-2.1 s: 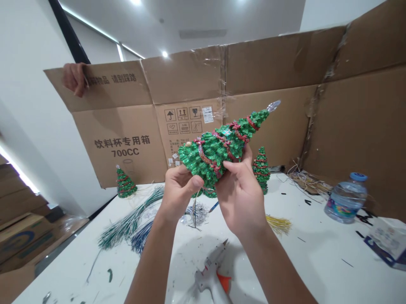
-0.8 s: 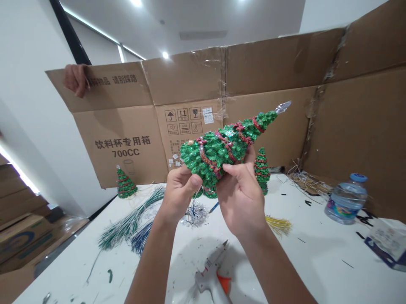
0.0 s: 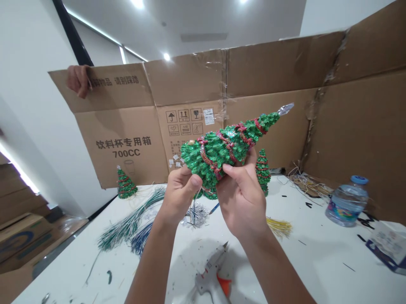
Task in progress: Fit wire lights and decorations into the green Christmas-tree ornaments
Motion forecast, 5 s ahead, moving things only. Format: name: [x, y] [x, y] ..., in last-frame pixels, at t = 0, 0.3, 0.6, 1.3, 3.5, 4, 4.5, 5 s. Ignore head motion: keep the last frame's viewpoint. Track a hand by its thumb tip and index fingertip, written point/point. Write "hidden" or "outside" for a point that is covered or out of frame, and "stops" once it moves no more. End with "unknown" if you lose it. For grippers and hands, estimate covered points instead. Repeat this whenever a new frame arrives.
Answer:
green Christmas-tree ornament with red garland and clear star: [224, 149] [224, 149] [225, 149] [223, 149] [163, 184] [176, 226] [186, 234] [189, 234]
white hot glue gun with orange trigger: [211, 274] [211, 274] [211, 274] [211, 274] hidden hidden [221, 265] [218, 260]
left hand: [197, 177]/[212, 169] [196, 175]/[210, 176] [196, 175]/[209, 179] [208, 173]/[216, 164] [183, 197]/[149, 170] [190, 239]/[165, 211] [197, 249]/[182, 220] [200, 253]/[189, 224]
right hand: [225, 162]/[247, 125] [223, 164]/[249, 127] [223, 163]/[249, 127] [234, 155]/[240, 127] unknown

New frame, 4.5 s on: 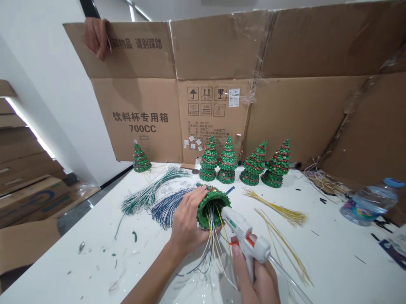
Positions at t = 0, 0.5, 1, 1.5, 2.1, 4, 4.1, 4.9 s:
green Christmas-tree ornament with red garland and clear star: [211, 206] [214, 207] [216, 207] [217, 208] [218, 208] [202, 197] [200, 196] [197, 195]
white hot glue gun with orange trigger: [244, 236] [242, 232] [244, 235] [241, 233] [242, 234] [271, 246] [269, 250] [244, 255]
left hand: [220, 221]/[210, 193] [222, 225]/[216, 198] [223, 224]/[217, 199] [225, 224]/[219, 199] [223, 223]/[220, 200] [211, 207]/[195, 185] [209, 204]/[192, 183] [206, 206]/[191, 184]
right hand: [234, 252]/[234, 238] [231, 248]/[236, 230] [231, 251]/[236, 229] [230, 250]/[232, 229] [231, 248]/[233, 230] [264, 248]/[255, 247] [265, 258]/[260, 250] [248, 269]/[251, 259]

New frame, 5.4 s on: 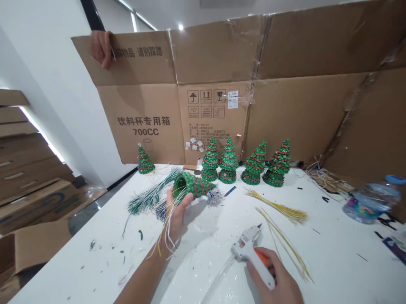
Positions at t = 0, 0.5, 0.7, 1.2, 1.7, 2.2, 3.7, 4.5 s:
green Christmas-tree ornament with red garland and clear star: [199, 193] [201, 191] [203, 191] [208, 187] [227, 188] [224, 193] [215, 195] [211, 195]
white hot glue gun with orange trigger: [237, 255] [228, 257] [225, 259] stops

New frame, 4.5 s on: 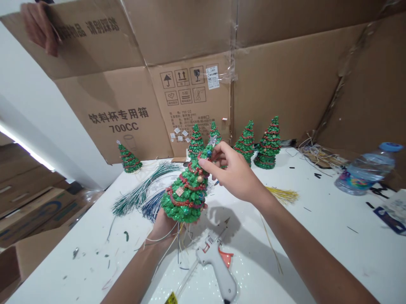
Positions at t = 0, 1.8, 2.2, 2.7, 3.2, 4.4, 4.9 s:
green Christmas-tree ornament with red garland and clear star: [188, 191] [177, 183] [179, 184] [178, 185] [180, 186] [183, 186] [183, 189]
yellow-and-white wire light: hidden hidden [252, 160] [241, 141] [219, 154] [232, 176] [226, 176]
left hand: [180, 196]/[193, 191] [157, 193]/[177, 180] [158, 193]/[180, 180] [157, 193]/[182, 182] [159, 194]/[183, 183] [163, 195]/[181, 188] [167, 196]/[183, 186]

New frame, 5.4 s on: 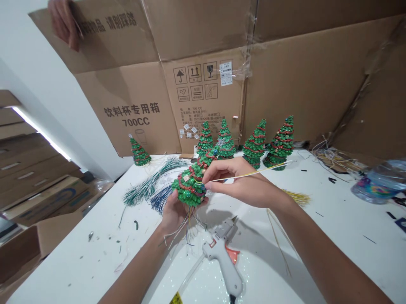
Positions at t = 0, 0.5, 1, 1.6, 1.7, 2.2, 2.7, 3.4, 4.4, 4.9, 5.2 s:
yellow-and-white wire light: [243, 176] [244, 177] [244, 174] [244, 169] [244, 168] [246, 169] [249, 184] [250, 202] [250, 209] [249, 209] [251, 205]
right hand: [208, 187]/[206, 188] [211, 189]/[207, 194] [212, 188]/[207, 192] [210, 185]/[209, 187] [209, 183]/[209, 185] [208, 180]/[206, 181] [210, 180]/[206, 186] [212, 179]/[206, 188] [206, 186]/[205, 197] [202, 189]/[200, 193] [206, 182]/[206, 186]

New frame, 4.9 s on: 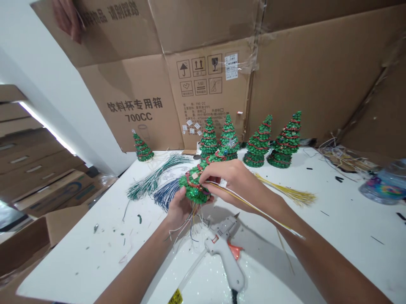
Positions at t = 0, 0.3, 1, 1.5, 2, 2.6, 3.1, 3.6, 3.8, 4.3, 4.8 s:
yellow-and-white wire light: [253, 205] [255, 201] [250, 206] [247, 211] [239, 217] [241, 221] [243, 213] [241, 211] [241, 211] [242, 205] [239, 204]
right hand: [205, 184]/[203, 188] [210, 177]/[209, 182] [211, 180]/[211, 186] [208, 180]/[211, 188] [204, 177]/[205, 189] [201, 181]/[204, 190] [209, 180]/[208, 187] [209, 182]/[205, 186] [207, 183]/[203, 186] [206, 178]/[201, 183] [211, 179]/[207, 182]

